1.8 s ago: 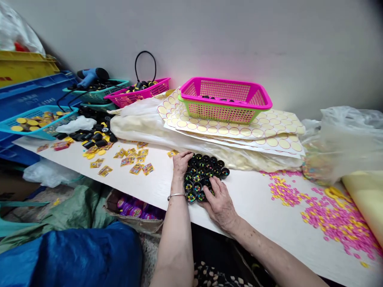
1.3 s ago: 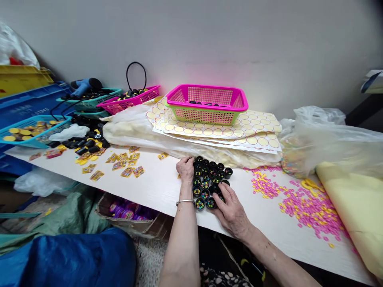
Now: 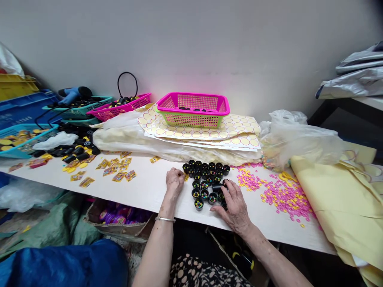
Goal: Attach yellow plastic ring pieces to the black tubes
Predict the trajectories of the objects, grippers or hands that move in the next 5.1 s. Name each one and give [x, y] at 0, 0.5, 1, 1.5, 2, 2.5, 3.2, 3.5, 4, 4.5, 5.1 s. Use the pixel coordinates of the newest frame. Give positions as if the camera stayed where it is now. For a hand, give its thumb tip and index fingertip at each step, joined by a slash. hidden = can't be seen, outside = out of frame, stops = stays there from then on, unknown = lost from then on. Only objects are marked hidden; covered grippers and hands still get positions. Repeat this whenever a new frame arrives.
bunch of black tubes: [206, 180] [207, 178] [211, 172] stops
left hand: [186, 175]/[186, 176] [183, 175]/[187, 173] [164, 165]/[161, 161] [207, 221]/[211, 217] [183, 192]/[184, 190] [184, 190]/[184, 186] [216, 184]/[216, 186] [217, 184]/[218, 183] [217, 189]/[221, 185] [217, 186]/[217, 189] [219, 186]/[221, 187]
right hand: [211, 209]/[220, 187] [222, 199]/[227, 184] [272, 196]/[267, 194] [260, 195]/[255, 196] [240, 194]/[240, 194] [241, 185]/[240, 180] [236, 186]/[235, 175] [235, 182]/[231, 176] [234, 189]/[232, 188] [239, 183]/[238, 185] [230, 185]/[226, 188]

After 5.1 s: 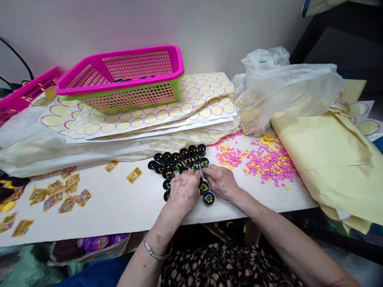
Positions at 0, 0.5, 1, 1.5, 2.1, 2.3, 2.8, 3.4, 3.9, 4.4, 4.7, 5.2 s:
left hand: [194, 181]/[198, 180] [193, 182]/[200, 181] [195, 179]/[194, 185] [195, 179]/[196, 183] [189, 175]/[190, 172] [187, 158]/[189, 154] [202, 150]/[201, 151] [196, 154]/[197, 157] [187, 141]/[191, 142] [185, 139]/[183, 141] [184, 140]/[183, 142] [157, 149]/[153, 146]
right hand: [208, 174]/[204, 177] [212, 172]/[212, 176] [212, 146]/[212, 149] [214, 142]/[215, 144] [207, 148]/[199, 148] [207, 149]/[201, 151] [210, 153]/[195, 143] [212, 144]/[204, 145] [206, 146]/[201, 149] [197, 149]/[196, 155] [200, 151]/[199, 156] [215, 138]/[215, 138]

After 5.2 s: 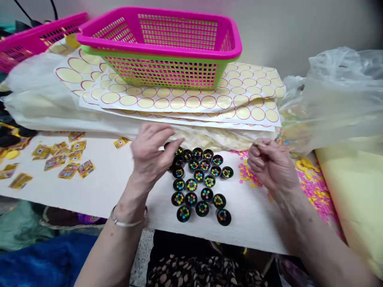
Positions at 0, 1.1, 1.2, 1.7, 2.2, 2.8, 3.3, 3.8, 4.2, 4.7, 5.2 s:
bunch of black tubes: [197, 180] [197, 180] [197, 180] [197, 180] [197, 180] [197, 180] [197, 180] [193, 178] [194, 175] stops
black tube: [224, 216] [224, 216] [224, 216] [224, 216] [224, 216] [224, 216] [224, 216] [201, 208] stops
left hand: [182, 142]/[179, 138] [151, 175]/[150, 177] [151, 175]/[150, 177] [152, 175]/[151, 178] [152, 176]/[152, 178] [153, 175]/[153, 178] [178, 217]/[161, 190] [185, 208]/[165, 186] [184, 202]/[165, 182] [156, 151]/[159, 145] [154, 152]/[155, 145]
right hand: [256, 149]/[257, 150] [248, 177]/[220, 178] [241, 181]/[216, 181] [213, 193]/[203, 185] [207, 194]/[207, 177] [207, 196]/[207, 177] [225, 238]/[235, 200] [215, 213]/[221, 188] [249, 225]/[252, 213] [250, 223]/[252, 214] [297, 226]/[294, 217]

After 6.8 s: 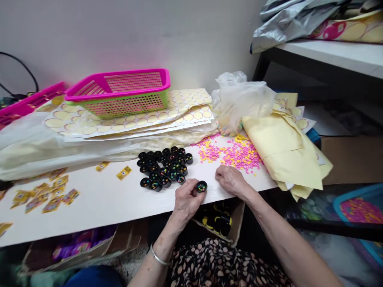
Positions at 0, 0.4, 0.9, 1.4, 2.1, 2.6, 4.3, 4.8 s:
black tube: [201, 187] [209, 181] [207, 181] [207, 183] [209, 181] [206, 178] [214, 176] [214, 176]
left hand: [204, 190]/[204, 186] [213, 187]/[211, 178] [213, 186]/[212, 184] [210, 186]/[213, 184] [215, 187]/[212, 182] [213, 184]/[210, 178] [245, 232]/[240, 226] [240, 231]/[238, 230]
right hand: [219, 176]/[217, 179] [224, 174]/[222, 178] [212, 178]/[209, 182] [212, 181]/[208, 184] [232, 178]/[229, 177] [253, 181]/[247, 179] unknown

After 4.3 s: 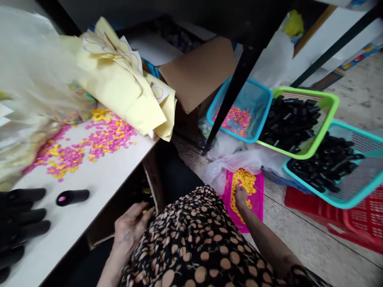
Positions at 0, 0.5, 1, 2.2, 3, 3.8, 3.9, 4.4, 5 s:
black tube: [72, 197] [72, 197] [72, 197] [69, 215] [72, 212] [76, 214] [74, 213] [79, 213] [73, 215]
yellow plastic ring cap: hidden hidden hidden [42, 219] [47, 217] [51, 219] [51, 220] [57, 219] [50, 219]
left hand: [154, 208]/[152, 205] [146, 214]/[147, 213] [155, 203]/[152, 199] [21, 238]/[38, 227] [33, 218]/[44, 218] [36, 214]/[56, 213] [34, 216]/[59, 216] [33, 216]/[62, 208] [30, 218]/[57, 211]

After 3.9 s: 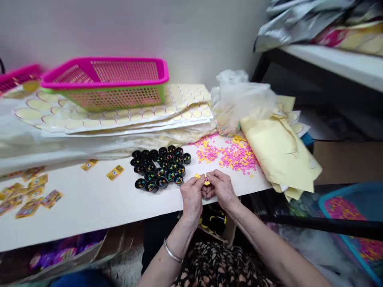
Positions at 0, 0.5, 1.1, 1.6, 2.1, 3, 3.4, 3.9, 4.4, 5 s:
black tube: [207, 185] [209, 187] [206, 186] [206, 186] [208, 185] [208, 183] [224, 214] [235, 237] [227, 236] [228, 228]
yellow plastic ring cap: [206, 182] [209, 184] [208, 182] [209, 179] [209, 181] [208, 177] [227, 212] [244, 242] [233, 241] [236, 239]
left hand: [207, 174]/[207, 181] [210, 175]/[211, 178] [206, 174]/[208, 178] [206, 173]/[208, 182] [211, 174]/[209, 179] [214, 181]/[214, 179] [239, 230]/[234, 204] [253, 256]/[256, 245] [245, 256]/[244, 243] [239, 252]/[234, 223]
right hand: [207, 173]/[207, 179] [210, 174]/[211, 180] [207, 186]/[203, 179] [207, 185]/[206, 181] [205, 185]/[205, 178] [210, 172]/[210, 179] [240, 192]/[223, 200] [250, 262]/[234, 233] [234, 252]/[224, 229] [232, 254]/[224, 221]

